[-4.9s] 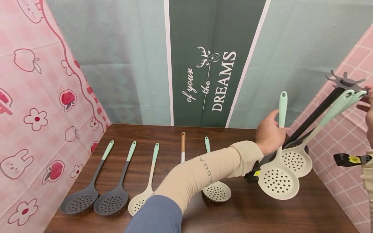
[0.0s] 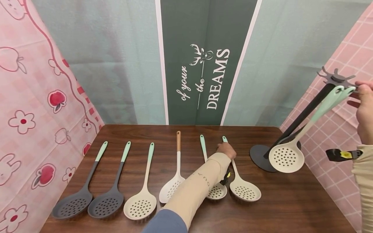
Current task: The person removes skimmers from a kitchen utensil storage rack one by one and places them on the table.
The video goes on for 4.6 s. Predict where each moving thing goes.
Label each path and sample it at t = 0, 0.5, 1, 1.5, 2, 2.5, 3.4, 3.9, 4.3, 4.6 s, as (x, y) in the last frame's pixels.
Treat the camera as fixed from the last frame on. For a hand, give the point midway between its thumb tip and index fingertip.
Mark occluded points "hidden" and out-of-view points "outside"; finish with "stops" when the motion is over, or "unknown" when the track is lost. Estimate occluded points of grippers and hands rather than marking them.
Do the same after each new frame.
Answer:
cream skimmer with mint handle: (304, 131) (304, 131) (304, 131) (304, 131) (304, 131) (305, 130) (316, 127) (320, 126) (319, 129) (322, 129)
right hand: (366, 81) (372, 81) outside (364, 108) (336, 117) (328, 117) (324, 122) (323, 126) (321, 131) (323, 131)

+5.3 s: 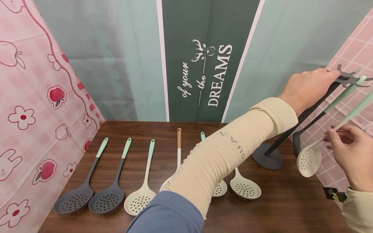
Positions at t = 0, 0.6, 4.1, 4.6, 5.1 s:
cream skimmer with mint handle: (334, 130) (348, 141) hidden hidden (307, 173)
right hand: (339, 130) (352, 139) unknown

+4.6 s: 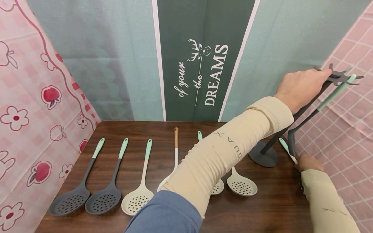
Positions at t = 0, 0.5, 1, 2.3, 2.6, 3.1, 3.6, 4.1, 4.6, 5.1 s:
dark gray skimmer with mint handle: (315, 112) (315, 112) (315, 112) (315, 112) (315, 111) (315, 112) (316, 112) (322, 110) (326, 111) (328, 118)

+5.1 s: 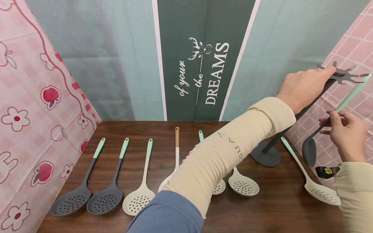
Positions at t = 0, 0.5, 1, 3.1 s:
dark gray skimmer with mint handle: (331, 117) (313, 132) (298, 152) (280, 174)
right hand: (337, 112) (320, 126) (304, 142) (283, 162)

